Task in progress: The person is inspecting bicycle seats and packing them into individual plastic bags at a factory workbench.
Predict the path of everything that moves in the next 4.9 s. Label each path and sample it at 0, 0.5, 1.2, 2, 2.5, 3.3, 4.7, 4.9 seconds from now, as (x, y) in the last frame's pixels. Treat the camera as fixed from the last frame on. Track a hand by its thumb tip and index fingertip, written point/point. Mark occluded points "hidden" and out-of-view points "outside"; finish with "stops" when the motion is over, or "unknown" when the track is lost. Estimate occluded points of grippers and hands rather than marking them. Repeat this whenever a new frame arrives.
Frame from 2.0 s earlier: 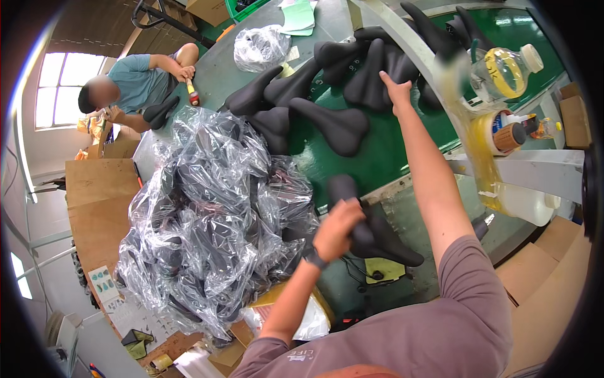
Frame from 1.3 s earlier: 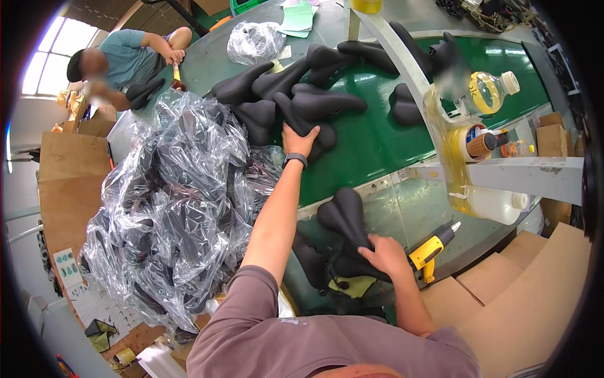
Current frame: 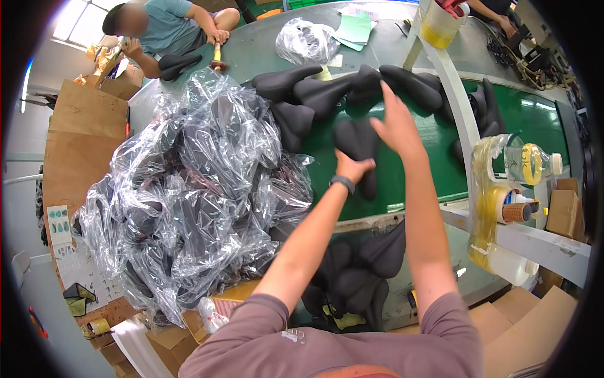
black bicycle seat: (440, 96) (440, 96) (440, 96) (440, 96) (423, 121) (358, 259) (345, 305) (323, 309)
black bicycle seat: (357, 146) (372, 228) hidden hidden hidden hidden hidden hidden
black bicycle seat: (364, 85) (378, 114) (401, 243) hidden hidden hidden hidden hidden
black bicycle seat: (293, 123) (293, 123) (371, 223) (351, 243) hidden hidden hidden hidden
black bicycle seat: (281, 83) (281, 83) (281, 83) (311, 117) (338, 209) stops
black bicycle seat: (415, 89) (415, 89) (418, 120) (419, 191) (419, 191) hidden hidden hidden
black bicycle seat: (460, 151) (460, 151) (460, 151) (460, 151) (460, 151) (428, 168) (396, 222) (401, 258)
left hand: (373, 161)/(342, 141) (325, 165)/(297, 135) (350, 243)/(353, 219) (328, 128)/(332, 113) (344, 225)/(358, 204) (305, 288)/(305, 263) (338, 278)/(312, 246) (311, 301)/(291, 269)
right hand: (374, 119)/(385, 82) (387, 137)/(383, 135) (413, 123)/(410, 94) (392, 193)/(393, 160) (404, 125)/(415, 110) (431, 152)/(453, 137) (385, 193)/(401, 184) (378, 253)/(394, 233)

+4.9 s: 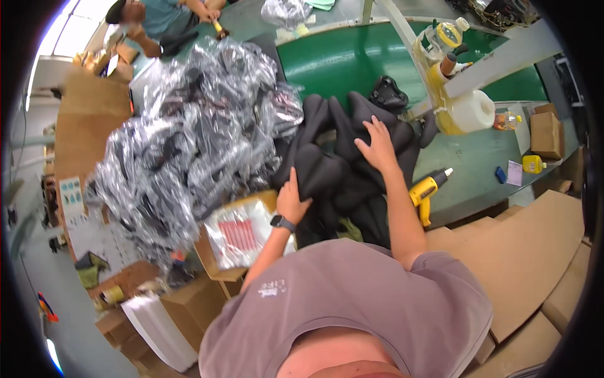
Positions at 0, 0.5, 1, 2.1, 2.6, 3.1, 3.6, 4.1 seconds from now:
black bicycle seat: (319, 173) (281, 235) (226, 297) (227, 322) (235, 339) (279, 297) (257, 269) (253, 262)
left hand: (311, 202)/(290, 169) (312, 263)/(303, 238) (198, 225)/(192, 203) (245, 296)/(220, 272) (280, 221)/(281, 213) (283, 230)/(280, 230) (283, 237)/(278, 232) (254, 236)/(259, 235)
right hand: (359, 139)/(368, 122) (322, 225)/(304, 226) (293, 291)/(264, 301) (282, 310)/(260, 315) (299, 333)/(266, 333) (306, 290)/(314, 286) (285, 258)/(290, 250) (285, 257)/(286, 236)

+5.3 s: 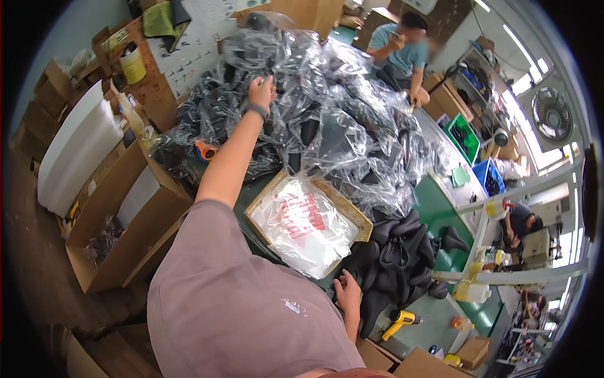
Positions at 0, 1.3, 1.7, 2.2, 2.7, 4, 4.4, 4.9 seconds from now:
black bicycle seat: (360, 259) (402, 274) (409, 278) (381, 281) (386, 298) (373, 304) (383, 310) (394, 315)
left hand: (267, 77)/(262, 79) (318, 242)/(312, 242) (360, 265)/(368, 231) (379, 232)/(381, 236) (385, 233)/(379, 241) (377, 274)/(385, 264) (385, 294)/(401, 267) (388, 304)/(421, 283)
right hand: (336, 279)/(344, 269) (368, 307)/(390, 303) (364, 312)/(392, 309) (343, 316)/(376, 308) (347, 320)/(358, 304) (368, 319)/(333, 314) (376, 324)/(342, 312) (375, 328)/(340, 316)

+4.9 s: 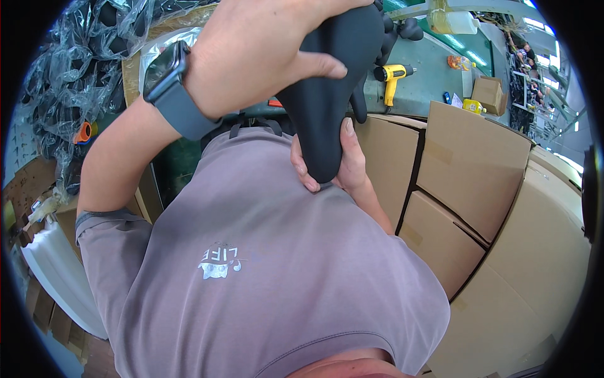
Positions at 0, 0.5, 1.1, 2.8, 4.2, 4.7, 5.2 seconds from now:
black bicycle seat: (328, 80) (331, 66) (265, 82) hidden hidden hidden hidden
black bicycle seat: hidden hidden hidden (360, 16) (372, 32) (341, 115) (333, 124)
left hand: (335, 64)/outside (251, 19)/(248, 27) (223, 72)/(225, 76) unknown
right hand: (354, 113)/(292, 131) (347, 130)/(336, 108) (276, 116)/(288, 90) (247, 20)/outside (395, 66)/(345, 47) (352, 130)/(317, 127) (336, 138)/(310, 133)

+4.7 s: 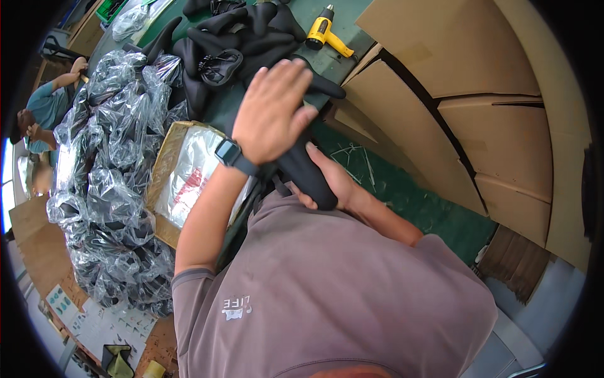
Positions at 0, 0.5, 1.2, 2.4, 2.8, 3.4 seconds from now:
black bicycle seat: (288, 146) (292, 158) (248, 153) (251, 162) (239, 154) (228, 146)
clear plastic bag with red print: (193, 178) (193, 178) (193, 178) (193, 178) (193, 178) (201, 197)
left hand: (308, 108)/(300, 71) (297, 132)/(297, 97) (222, 175)/(186, 164) (197, 181)/(198, 177) (227, 147)/(222, 151) (217, 174)/(222, 170)
right hand: (312, 142)/(288, 170) (309, 160)/(289, 177) (280, 146)/(269, 190) (273, 156)/(271, 199) unknown

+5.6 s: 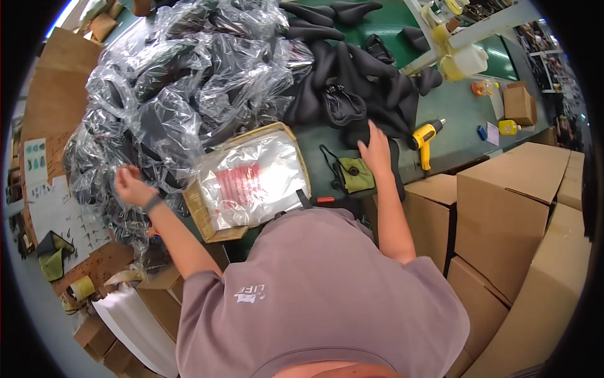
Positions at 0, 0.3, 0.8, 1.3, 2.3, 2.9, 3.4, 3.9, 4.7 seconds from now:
black bicycle seat: (343, 106) (338, 107) (365, 179) (306, 170) (341, 183) (349, 207) (341, 212) (348, 198) (262, 176)
clear plastic bag with red print: (250, 182) (250, 182) (250, 182) (250, 182) (250, 182) (250, 182) (250, 182) (248, 183) (231, 225)
left hand: (124, 168)/(121, 166) (239, 181)/(237, 176) (336, 218)/(334, 172) (281, 220)/(302, 201) (356, 275)/(368, 248) (333, 221)/(321, 179) (283, 159)/(287, 155) (282, 179)/(282, 179) (230, 261)/(235, 253)
right hand: (360, 144)/(372, 121) (338, 127)/(339, 100) (378, 183)/(383, 164) (292, 285)/(278, 253) (359, 217)/(324, 204) (377, 226)/(326, 249) (375, 234)/(330, 256) (345, 225)/(349, 212) (275, 198)/(278, 174)

